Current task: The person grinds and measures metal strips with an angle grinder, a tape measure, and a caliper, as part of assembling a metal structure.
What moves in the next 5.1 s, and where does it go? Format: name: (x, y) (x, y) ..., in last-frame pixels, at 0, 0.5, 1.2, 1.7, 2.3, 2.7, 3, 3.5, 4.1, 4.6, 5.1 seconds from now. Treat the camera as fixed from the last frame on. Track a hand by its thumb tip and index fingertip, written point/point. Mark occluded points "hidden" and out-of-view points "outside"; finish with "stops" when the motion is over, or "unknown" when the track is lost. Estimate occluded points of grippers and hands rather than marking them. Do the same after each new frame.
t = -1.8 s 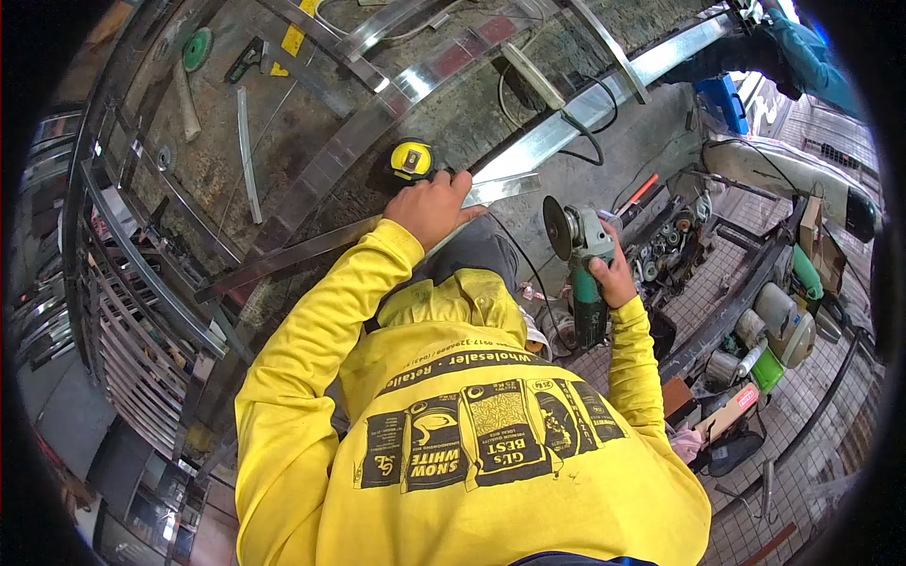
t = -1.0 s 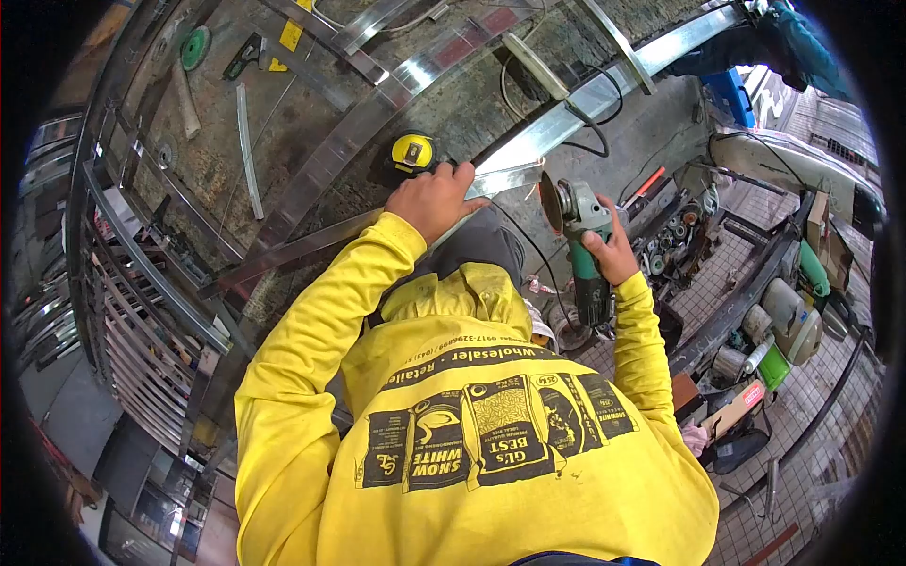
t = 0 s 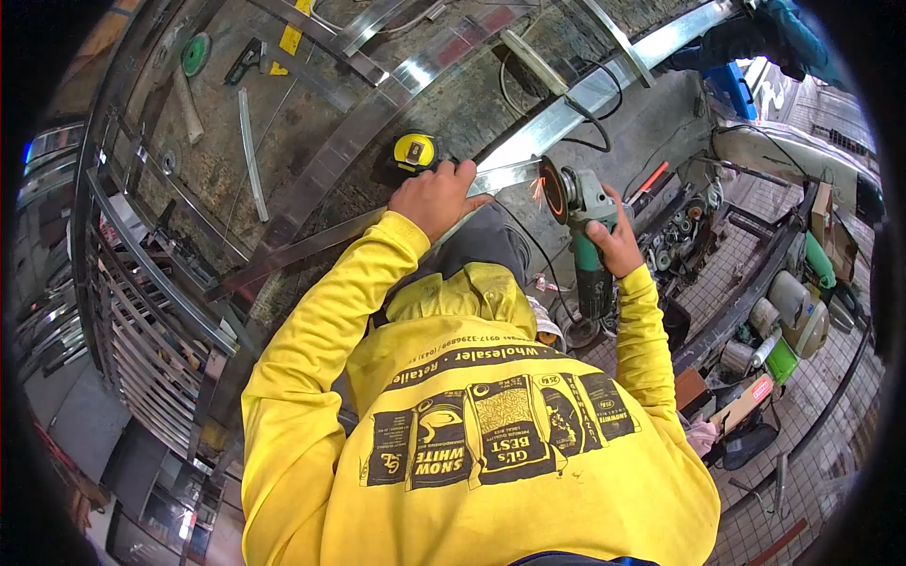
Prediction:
green angle grinder: (586, 241) (592, 245) (590, 261) (597, 273) (512, 157) (446, 252) (417, 289) hidden outside outside outside
square steel tube: (379, 216) (381, 218) (390, 207) (372, 211) (288, 255) (299, 239) (285, 234) (204, 305) (177, 371) (183, 390) (146, 400)
left hand: (487, 198)/(458, 178) (486, 197)/(458, 178) (499, 199)/(454, 179) (497, 186)/(462, 171) (512, 279)/(463, 203) (301, 246)/(284, 218) (272, 253)/(266, 234) (184, 401)/(169, 401) (265, 448)/(250, 450) (246, 433)/(253, 438) (182, 416)/(190, 409)
right hand: (591, 225)/(591, 187) (595, 229)/(598, 189) (595, 241)/(600, 206) (603, 272)/(605, 233) (454, 194)/(480, 149) (418, 311)/(433, 225) (390, 361)/(422, 208) outside outside outside outside

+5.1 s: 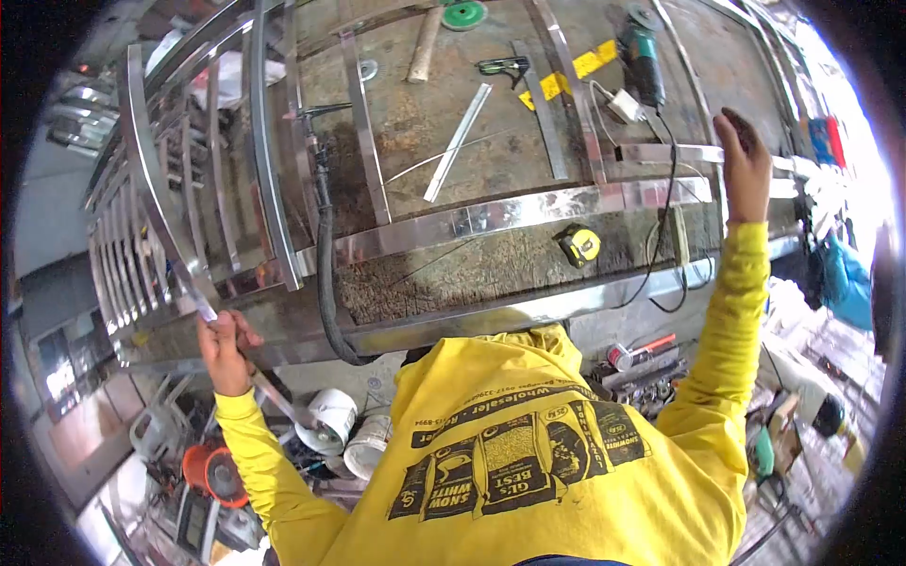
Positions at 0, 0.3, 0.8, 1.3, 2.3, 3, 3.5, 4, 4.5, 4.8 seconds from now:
square steel tube: (181, 262) (166, 230) (154, 221) (172, 429) (217, 247) (252, 178) (283, 183) (294, 191) (276, 234) (259, 274)
left hand: (219, 313)/(227, 311) (188, 268)/(201, 272) (180, 248)/(195, 249) (219, 439)/(232, 439) (252, 277)/(252, 280) (320, 247)/(305, 258) (337, 241)/(315, 247) (346, 239)/(323, 259) (329, 286)/(308, 300) (311, 311)/(297, 320)
right hand: (720, 120)/(720, 110) (759, 293)/(763, 285) (769, 300)/(768, 296) (674, 195)/(673, 177) (567, 251)/(588, 222) (727, 113)/(726, 117) (675, 46)/(673, 43) (579, 33)/(573, 21) (448, 71)/(417, 65) (505, 64)/(483, 48)

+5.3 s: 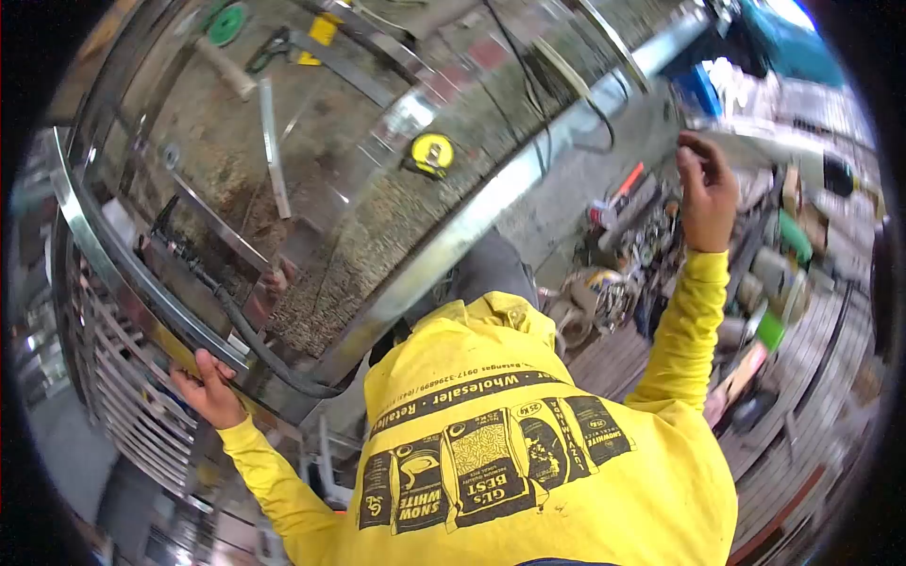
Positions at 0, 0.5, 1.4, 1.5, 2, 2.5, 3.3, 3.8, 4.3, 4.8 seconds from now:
square steel tube: (142, 314) (147, 278) (139, 237) (132, 240) (131, 238) (166, 277) (197, 292) (193, 274) (205, 304) (182, 382)
beige power strip: (561, 68) (561, 68) (561, 68) (561, 68) (561, 68) (561, 68) (561, 68) (578, 47) (587, 14) (553, 44)
wooden-handled claw hammer: (222, 65) (222, 65) (222, 65) (222, 65) (222, 65) (222, 65) (222, 65) (222, 65) (222, 65) (195, 64)
left hand: (197, 351)/(192, 349) (214, 345)/(206, 336) (213, 339)/(202, 328) (206, 339)/(195, 330) (202, 314)/(196, 309) (263, 326)/(248, 329) (297, 328)/(289, 337) (287, 309)/(278, 319) (272, 337)/(267, 349) (245, 419)/(244, 423)
right hand: (682, 154)/(680, 139) (601, 306)/(613, 293) (610, 282)/(622, 265) (608, 272)/(619, 254) (628, 180)/(636, 164) (701, 50)/(699, 48) (573, 85)/(594, 69) (582, 59)/(595, 33) outside (228, 99)/(235, 70)

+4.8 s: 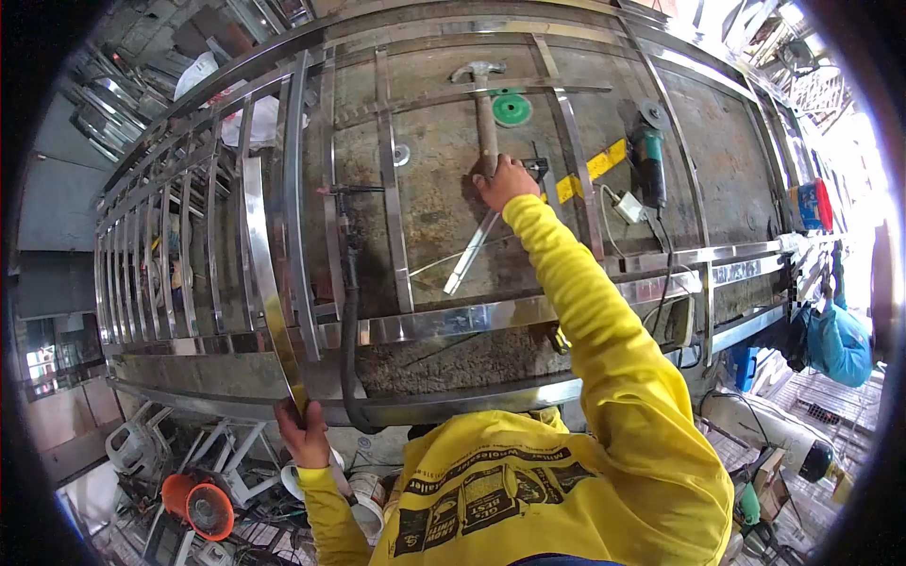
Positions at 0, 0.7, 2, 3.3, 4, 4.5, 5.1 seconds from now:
square steel tube: (276, 325) (250, 319) (250, 317) (344, 230) (450, 212) (451, 176) (454, 164)
square steel tube: (474, 91) (489, 63) hidden hidden (470, 38) stops
small metal piece: hidden hidden hidden hidden (523, 175) (468, 154) (478, 206)
left hand: (313, 402)/(301, 401) (281, 386)/(274, 388) (284, 372)/(278, 369) (355, 228)/(356, 230) (458, 208)/(449, 221) (458, 163)/(449, 175) (460, 154)/(451, 171)
right hand: (484, 177)/(502, 161) (456, 98)/(460, 97) (546, 100)/(548, 97) (556, 188)/(553, 183) (521, 183)/(527, 167) (463, 158)/(475, 151) (475, 209)/(479, 212)

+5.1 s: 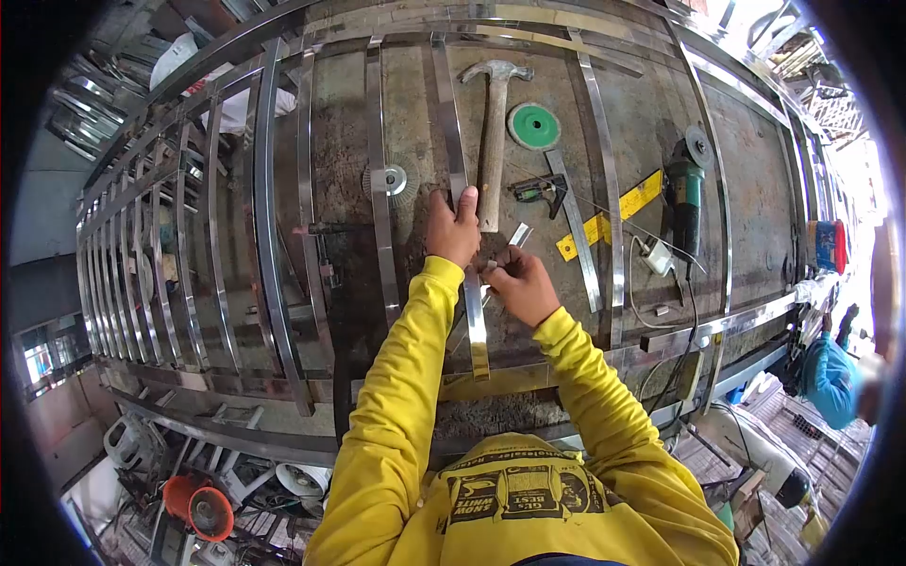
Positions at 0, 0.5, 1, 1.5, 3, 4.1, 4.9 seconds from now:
small metal piece: (490, 265) (479, 267) (483, 266) (487, 275) (511, 259) (499, 274) (493, 292)
left hand: (470, 189)/(457, 203) (478, 183)/(464, 201) (477, 193)/(479, 207) (477, 206)/(480, 217) (462, 186)/(456, 205) (464, 197)/(472, 213) (473, 199)/(479, 212)
right hand: (486, 270)/(490, 269) (476, 273)/(484, 275) (477, 272)/(487, 277) (484, 279)/(490, 284) (518, 254)/(513, 253) (500, 277)/(493, 270) (488, 295)/(486, 293)

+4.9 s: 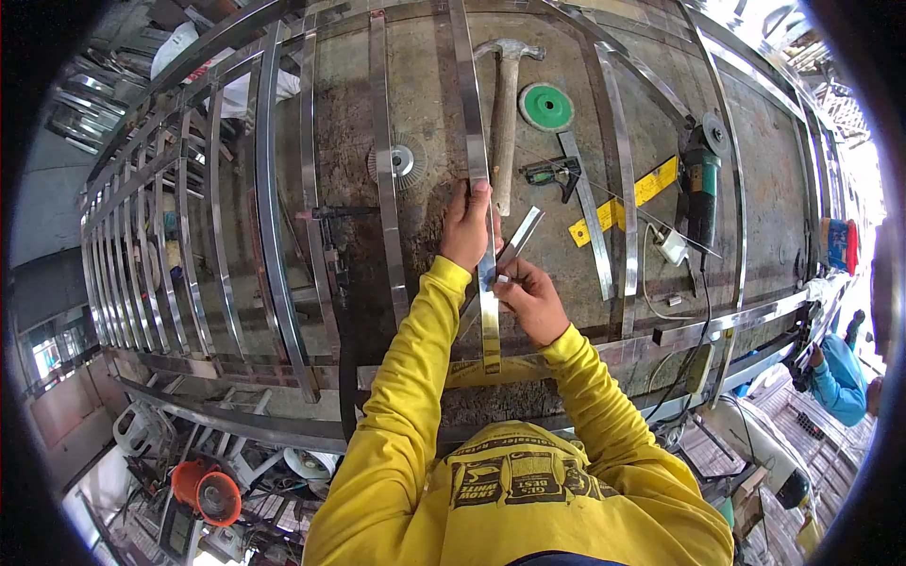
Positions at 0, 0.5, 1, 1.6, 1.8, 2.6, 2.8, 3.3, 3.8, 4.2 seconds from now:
square steel tube: (480, 177) (480, 177) (487, 218) (494, 223) (487, 232) (491, 229) (491, 230) (492, 230) (491, 203) (476, 175)
small metal piece: (503, 279) (503, 277) (521, 276) hidden hidden hidden hidden hidden hidden hidden
left hand: (482, 181)/(489, 194) (482, 179)/(490, 192) (485, 182)/(494, 187) (467, 176)/(481, 179) (459, 190)/(469, 183) (461, 189)/(473, 183) (462, 189)/(474, 185) (462, 187)/(475, 184) (483, 177)/(490, 184) (477, 180)/(486, 189)
right hand: (497, 282)/(495, 279) (498, 282)/(493, 275) (518, 285)/(525, 282) (500, 334)/(483, 318) (519, 332)/(504, 319) (510, 339)/(494, 324) (501, 339)/(483, 323) (498, 336)/(479, 327) (494, 348)/(474, 344) (492, 344)/(477, 337)

